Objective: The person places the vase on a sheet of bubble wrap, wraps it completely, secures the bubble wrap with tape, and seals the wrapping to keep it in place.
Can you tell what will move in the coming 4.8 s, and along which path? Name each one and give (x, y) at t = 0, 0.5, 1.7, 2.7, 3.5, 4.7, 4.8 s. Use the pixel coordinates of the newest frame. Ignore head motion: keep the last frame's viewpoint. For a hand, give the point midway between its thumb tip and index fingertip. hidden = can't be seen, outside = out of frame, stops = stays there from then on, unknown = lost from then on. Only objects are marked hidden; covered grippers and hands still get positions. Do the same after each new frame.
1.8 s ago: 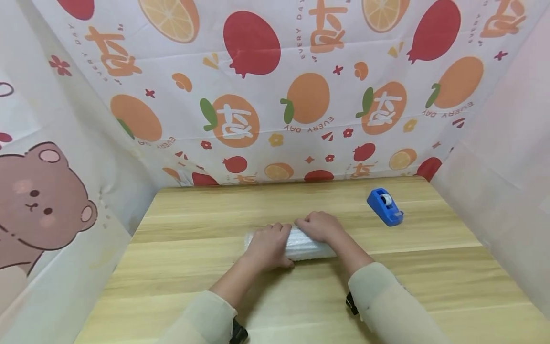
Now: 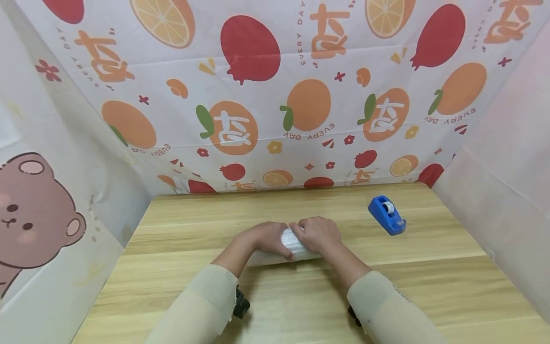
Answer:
left hand: (277, 250) (279, 243) (270, 246) stops
right hand: (281, 228) (282, 225) (273, 226) (279, 241) (279, 240) stops

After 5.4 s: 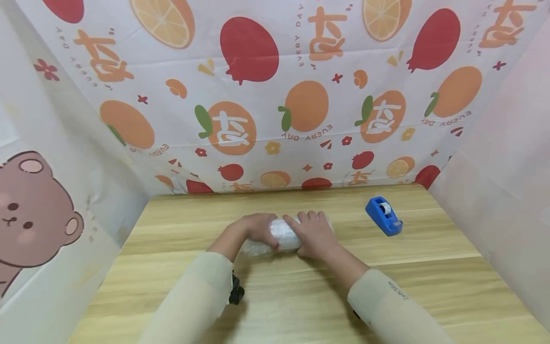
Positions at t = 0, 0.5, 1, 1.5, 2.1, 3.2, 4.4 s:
bubble-wrapped vase: (285, 235) (285, 234) (286, 237) (284, 238) (281, 241) (287, 245) (298, 235)
left hand: (264, 239) (265, 238) (268, 242) (269, 238) (268, 234) (271, 239) (280, 248)

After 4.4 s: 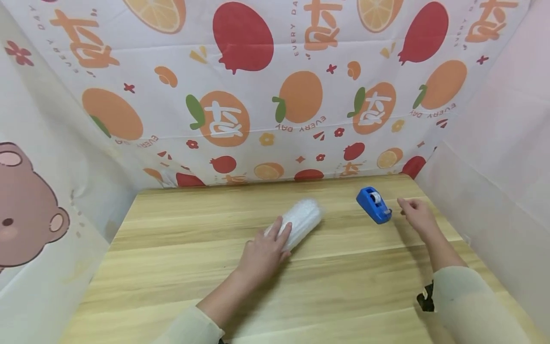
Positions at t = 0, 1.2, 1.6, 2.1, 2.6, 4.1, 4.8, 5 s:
strip of clear tape: hidden (387, 217) (387, 218) (395, 215) (377, 198) (301, 227) (300, 223) (300, 223)

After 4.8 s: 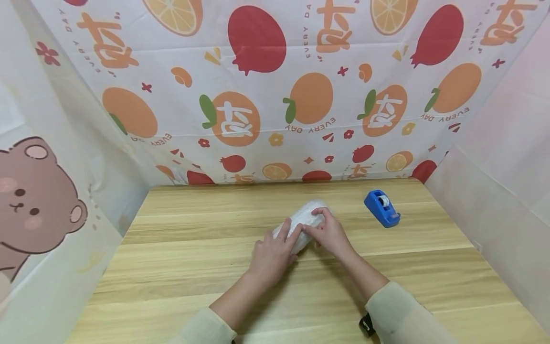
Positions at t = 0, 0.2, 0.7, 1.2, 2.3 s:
bubble-wrapped vase: (301, 227) (300, 227) (299, 227) (300, 229) (293, 243)
left hand: (285, 242) (285, 242) (284, 241) (291, 246) (267, 236)

